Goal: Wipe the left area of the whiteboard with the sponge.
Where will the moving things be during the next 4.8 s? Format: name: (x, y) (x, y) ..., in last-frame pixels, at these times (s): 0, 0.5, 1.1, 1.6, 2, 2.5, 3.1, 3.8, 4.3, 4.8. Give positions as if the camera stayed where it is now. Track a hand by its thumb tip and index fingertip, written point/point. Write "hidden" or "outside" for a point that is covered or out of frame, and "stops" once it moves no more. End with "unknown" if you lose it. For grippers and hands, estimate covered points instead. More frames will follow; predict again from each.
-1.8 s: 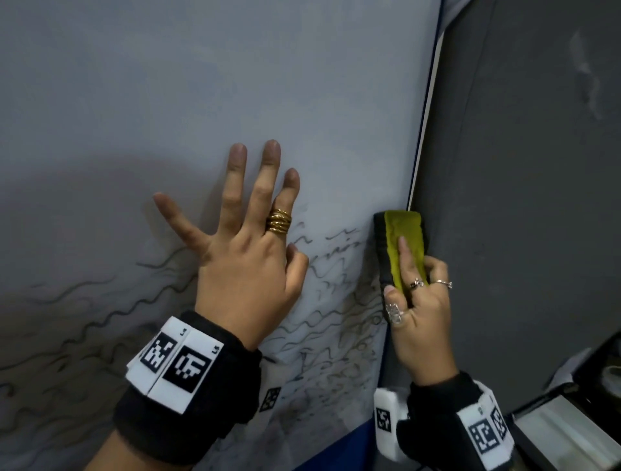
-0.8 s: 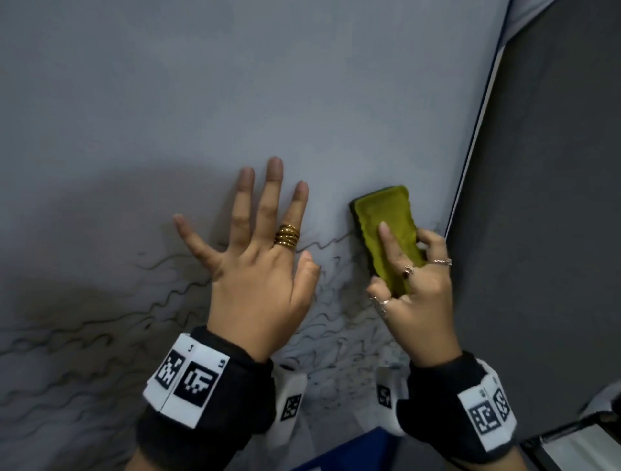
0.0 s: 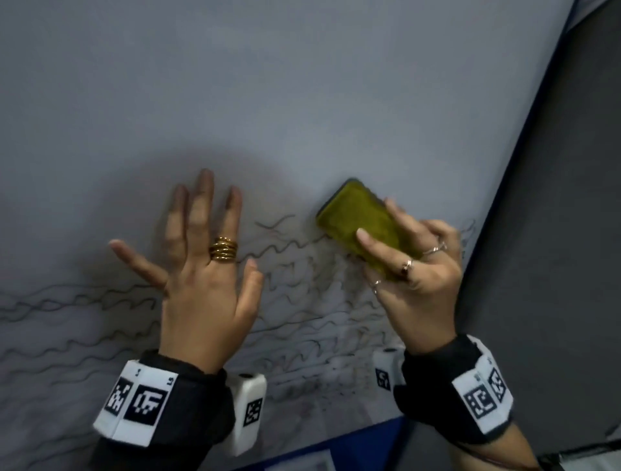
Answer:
yellow and black sponge: (365, 228) (294, 230) (280, 256) (303, 240) (268, 240) (223, 242) (171, 257) (45, 281) outside outside
left hand: (255, 257)/(233, 190) (230, 251)/(224, 193) (264, 269)/(258, 244) (327, 258)/(314, 214) (294, 247)/(311, 219) (256, 233)/(278, 227) (194, 262)/(220, 241) (94, 283)/(42, 251) outside outside
right hand: (362, 251)/(362, 225) (294, 253)/(288, 230) (320, 274)/(303, 236) (390, 228)/(384, 167) (378, 223)/(378, 167) (364, 215)/(373, 164) (291, 227)/(303, 173) (171, 282)/(154, 222) (136, 273)/(144, 223) outside

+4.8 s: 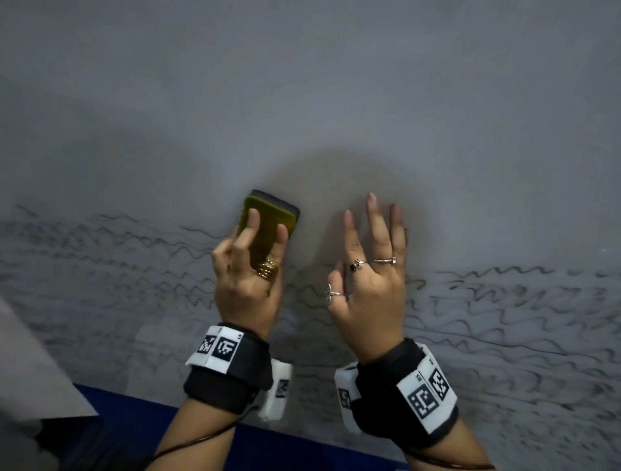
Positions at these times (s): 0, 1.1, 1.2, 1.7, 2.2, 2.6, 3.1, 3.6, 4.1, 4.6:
yellow and black sponge: (264, 233) (131, 226) (131, 227) (130, 234) (80, 233) (9, 234) (6, 229) (3, 227) outside outside
left hand: (276, 250)/(285, 223) (141, 240)/(141, 220) (145, 243)/(142, 220) (143, 253)/(134, 226) (99, 249)/(71, 222) (40, 242)/outside (23, 241)/outside (16, 241)/outside outside outside
right hand: (338, 262)/(348, 212) (239, 254)/(243, 209) (225, 248)/(232, 207) (174, 250)/(169, 209) (125, 247)/(110, 204) (117, 239)/(115, 199) (99, 236)/(76, 195) (59, 237)/(33, 196) (55, 228)/(38, 195) (53, 226)/(39, 193)

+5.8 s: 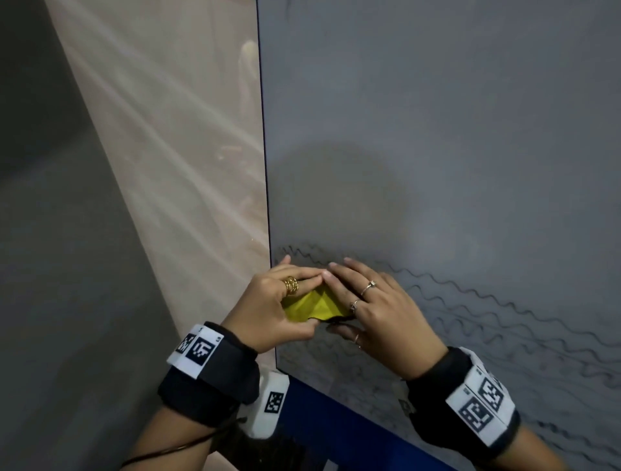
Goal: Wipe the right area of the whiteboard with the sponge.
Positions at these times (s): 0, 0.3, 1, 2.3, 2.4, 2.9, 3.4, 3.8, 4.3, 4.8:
yellow and black sponge: (318, 301) (352, 279) (342, 268) (338, 287) (358, 276) (384, 284) (406, 297) (399, 302) (396, 295) (423, 306)
left hand: (317, 319)/(323, 271) (272, 237)/(256, 199) (254, 220)/(270, 196) (262, 231)/(278, 205) (265, 232)/(282, 209) (281, 239)/(283, 209) (305, 283)/(306, 225) (304, 300)/(316, 240) (305, 301)/(316, 238) (336, 307)/(361, 247)
right hand: (330, 327)/(327, 270) (365, 307)/(349, 272) (347, 282)/(330, 264) (349, 297)/(333, 288) (362, 288)/(345, 275) (396, 301)/(383, 285) (417, 321)/(405, 301) (408, 322)/(392, 308) (401, 323)/(387, 301) (428, 336)/(418, 314)

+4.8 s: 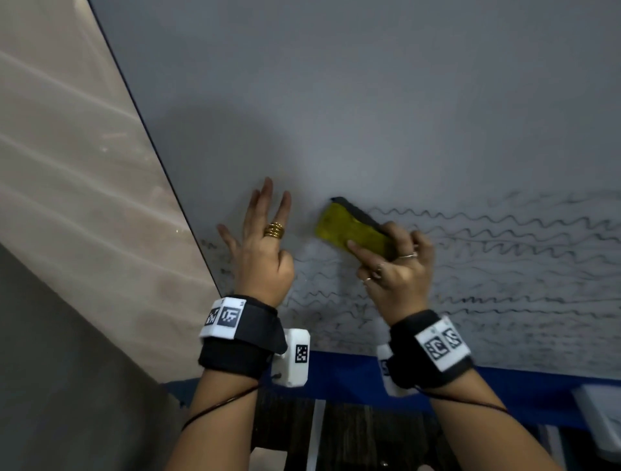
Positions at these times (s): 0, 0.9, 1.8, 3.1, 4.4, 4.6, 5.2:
yellow and black sponge: (355, 230) (401, 233) (465, 228) (497, 227) (498, 224) (495, 202) (515, 229)
left hand: (279, 257)/(286, 192) (295, 260)/(296, 194) (329, 261)/(340, 194) (399, 241)/(388, 174) (399, 245)/(450, 173) (397, 242)/(449, 172) (410, 240)/(445, 171)
right hand: (365, 255)/(353, 239) (402, 260)/(392, 239) (460, 257)/(460, 233) (495, 249)/(495, 229) (528, 235)/(494, 226) (528, 216)/(484, 207) (549, 234)/(506, 230)

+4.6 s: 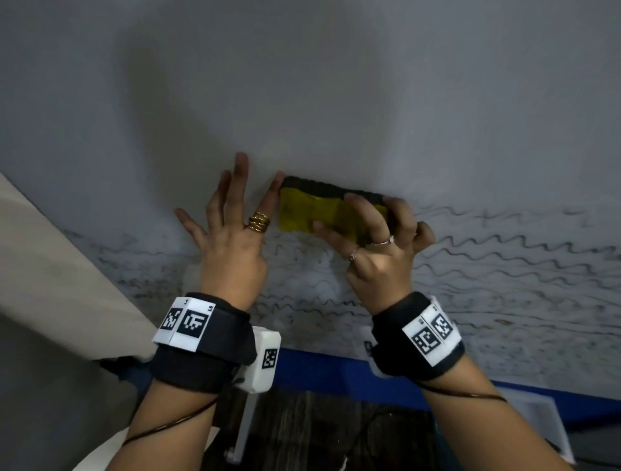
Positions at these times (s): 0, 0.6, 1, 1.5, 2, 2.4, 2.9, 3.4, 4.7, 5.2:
yellow and black sponge: (332, 210) (357, 240) (375, 231) (407, 239) (439, 242) (469, 204) (519, 209) (521, 214) outside outside
left hand: (238, 246)/(278, 175) (259, 243)/(280, 173) (271, 238)/(283, 169) (369, 247)/(370, 233) (393, 242)/(407, 233) (433, 191)/(431, 192) (465, 170)/(487, 131) (472, 190)/(496, 128) outside outside
right hand: (365, 227)/(320, 215) (388, 248)/(350, 240) (416, 241)/(380, 219) (453, 245)/(415, 224) (469, 254)/(446, 234) (503, 223)/(478, 197) (554, 224)/(539, 194) (503, 243)/(538, 213) outside outside

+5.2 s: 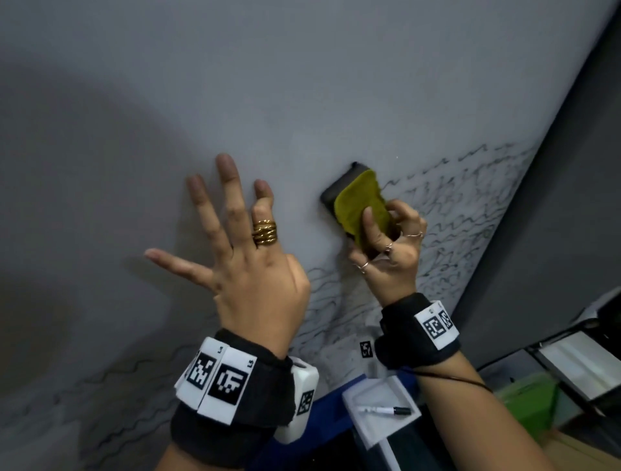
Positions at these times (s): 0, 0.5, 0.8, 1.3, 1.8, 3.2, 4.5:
yellow and black sponge: (360, 209) (365, 209) (421, 177) (421, 180) (425, 179) (470, 147) (496, 191)
left hand: (273, 262)/(262, 192) (337, 230)/(336, 156) (341, 225)/(335, 157) (388, 195)/(376, 160) (444, 202)/(430, 156) (463, 167)/(504, 119) (514, 204)/(495, 203)
right hand: (348, 233)/(358, 206) (365, 228)/(369, 203) (400, 210)/(425, 171) (411, 209)/(427, 174) (538, 168)/(545, 138) (546, 174)/(542, 118) outside/(580, 100)

